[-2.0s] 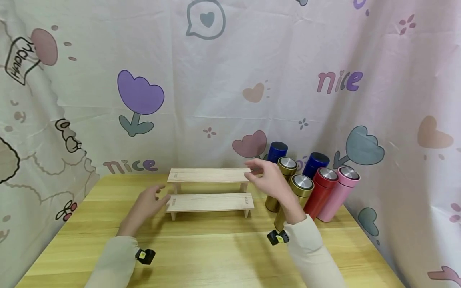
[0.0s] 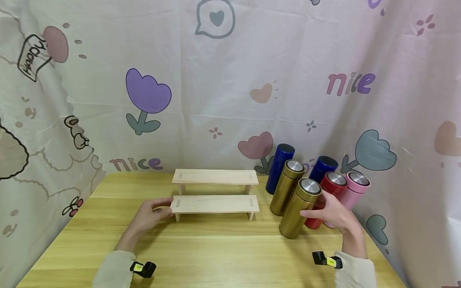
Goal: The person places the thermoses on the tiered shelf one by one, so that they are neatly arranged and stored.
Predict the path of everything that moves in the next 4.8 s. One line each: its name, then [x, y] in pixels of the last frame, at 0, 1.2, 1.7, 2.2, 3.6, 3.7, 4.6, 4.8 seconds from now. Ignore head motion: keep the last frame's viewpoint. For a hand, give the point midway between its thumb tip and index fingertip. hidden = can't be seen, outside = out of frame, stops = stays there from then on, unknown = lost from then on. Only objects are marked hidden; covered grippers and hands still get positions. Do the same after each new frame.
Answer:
gold thermos: [299, 209] [296, 209] [279, 196] [260, 178] [217, 154] [214, 153] [199, 149] [198, 149]
right hand: [298, 204] [293, 205] [276, 192] [255, 172] [210, 145] [207, 144] [190, 142] [189, 142]

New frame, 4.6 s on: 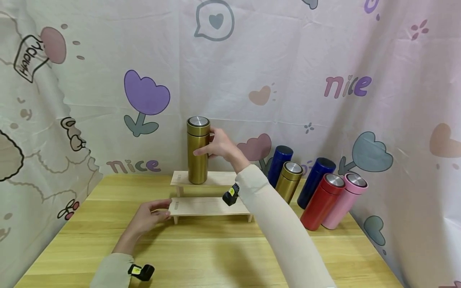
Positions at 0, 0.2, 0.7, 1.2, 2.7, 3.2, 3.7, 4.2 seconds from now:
right hand: [189, 144] [188, 143] [186, 143] [187, 141] [219, 156] [247, 162] [279, 175] [289, 192]

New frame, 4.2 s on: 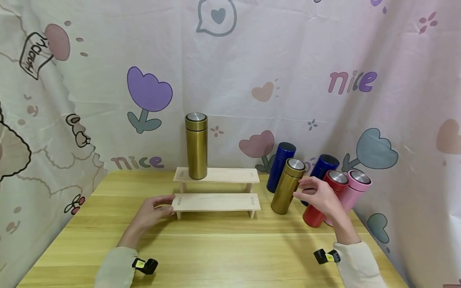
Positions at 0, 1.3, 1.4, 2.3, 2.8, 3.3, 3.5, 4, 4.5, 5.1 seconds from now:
gold thermos: [287, 186] [286, 187] [287, 187] [286, 189] [286, 187] [285, 176] [285, 172] [284, 166] [282, 159] [270, 152]
right hand: [291, 189] [281, 197] [281, 197] [279, 197] [279, 194] [278, 184] [277, 180] [276, 174] [274, 167] [262, 162]

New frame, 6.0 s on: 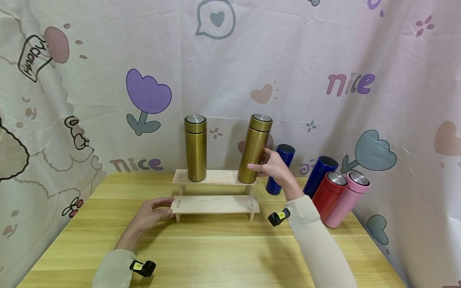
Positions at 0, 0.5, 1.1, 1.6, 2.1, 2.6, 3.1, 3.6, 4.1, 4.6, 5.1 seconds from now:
gold thermos: [254, 149] [246, 148] [238, 147] [232, 148] [227, 149] [224, 149] stops
right hand: [245, 159] [238, 157] [229, 156] [223, 157] [219, 156] [216, 157] [215, 157] [215, 157] [215, 157] [215, 158] [224, 156]

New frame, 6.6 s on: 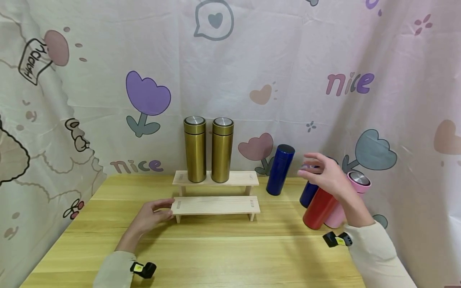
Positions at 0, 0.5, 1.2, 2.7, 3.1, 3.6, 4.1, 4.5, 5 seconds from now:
right hand: [295, 164] [317, 176] [338, 196] [323, 215] [320, 216] [315, 215] [312, 213] stops

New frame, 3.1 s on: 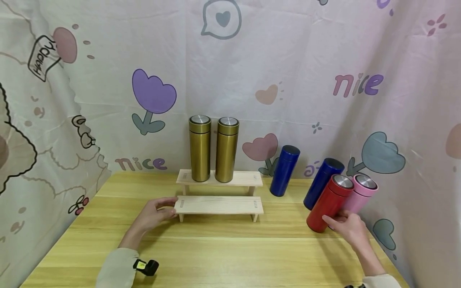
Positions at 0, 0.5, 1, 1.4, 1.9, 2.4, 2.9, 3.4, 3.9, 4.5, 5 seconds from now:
red thermos: [329, 204] [329, 203] [326, 202] [324, 202] [324, 201] [320, 200] [314, 193] [310, 184] [304, 177] [291, 163] [276, 155]
right hand: [325, 219] [320, 217] [317, 215] [316, 214] [315, 213] [313, 209] [306, 202] [299, 193] [293, 184] [280, 170] [266, 162]

